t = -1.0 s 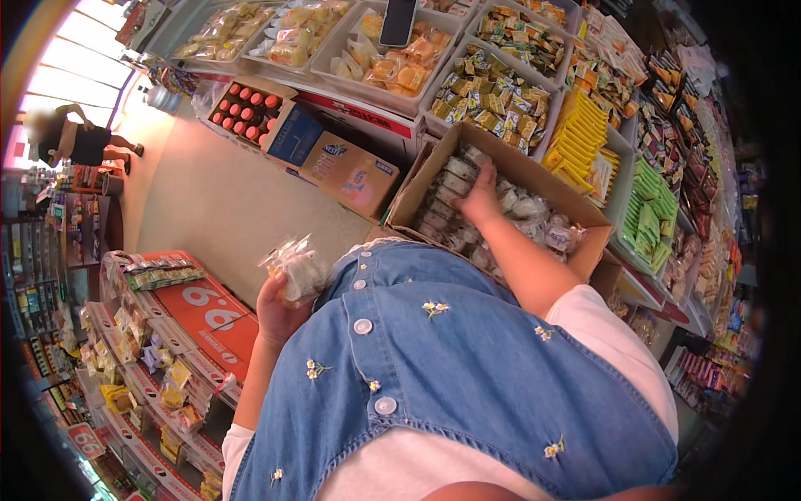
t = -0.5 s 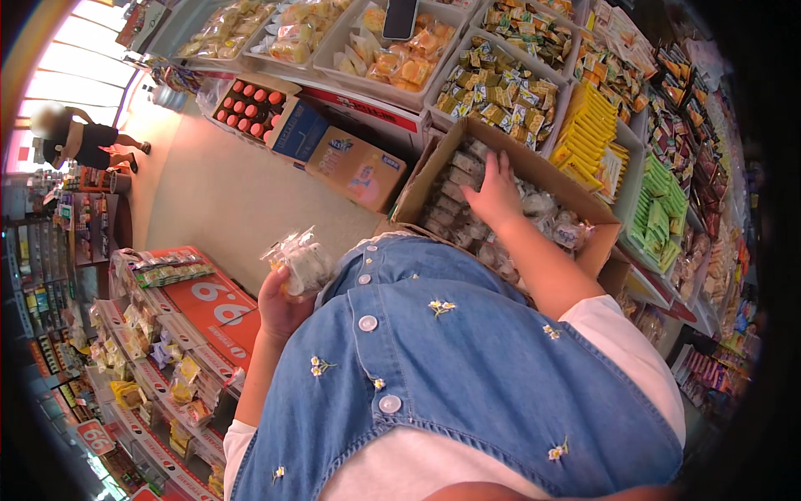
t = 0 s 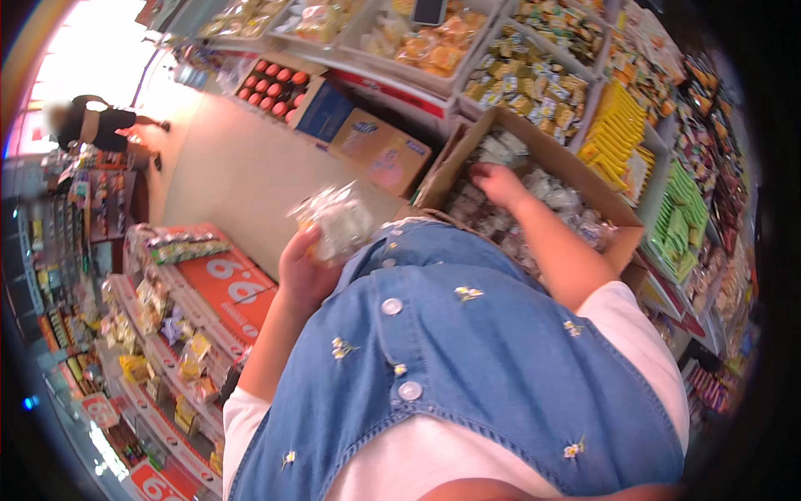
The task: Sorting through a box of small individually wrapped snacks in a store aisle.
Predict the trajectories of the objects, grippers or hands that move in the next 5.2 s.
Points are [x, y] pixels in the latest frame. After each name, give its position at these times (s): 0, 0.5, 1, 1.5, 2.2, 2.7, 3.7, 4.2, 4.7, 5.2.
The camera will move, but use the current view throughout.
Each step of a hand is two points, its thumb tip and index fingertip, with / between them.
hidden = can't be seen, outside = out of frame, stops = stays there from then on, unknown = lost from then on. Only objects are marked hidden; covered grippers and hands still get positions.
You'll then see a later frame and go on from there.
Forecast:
bunch of clear-wrapped pale snacks: [338, 222] [389, 187] [495, 183] [465, 201] [474, 204] stops
clear-wrapped pale green snack: hidden hidden hidden hidden hidden [581, 226] [459, 224] [449, 219] stops
clear-wrapped pink snack: hidden hidden hidden hidden hidden hidden hidden hidden [538, 247] [549, 209]
left hand: [311, 228]/[344, 207] [369, 191]/[400, 168] [362, 227]/[369, 180] [334, 245]/[344, 210] [337, 235]/[357, 208] [374, 225]/[394, 202] [460, 205]/[468, 190] [448, 203]/[458, 188] stops
right hand: [473, 181]/[468, 171] [419, 230]/[419, 163] [504, 211]/[486, 175] [469, 223]/[485, 180] [521, 200]/[519, 191] [590, 234]/[586, 218] [558, 188]/[550, 171] [543, 230]/[546, 207] [555, 277]/[547, 271] [551, 184]/[552, 182]

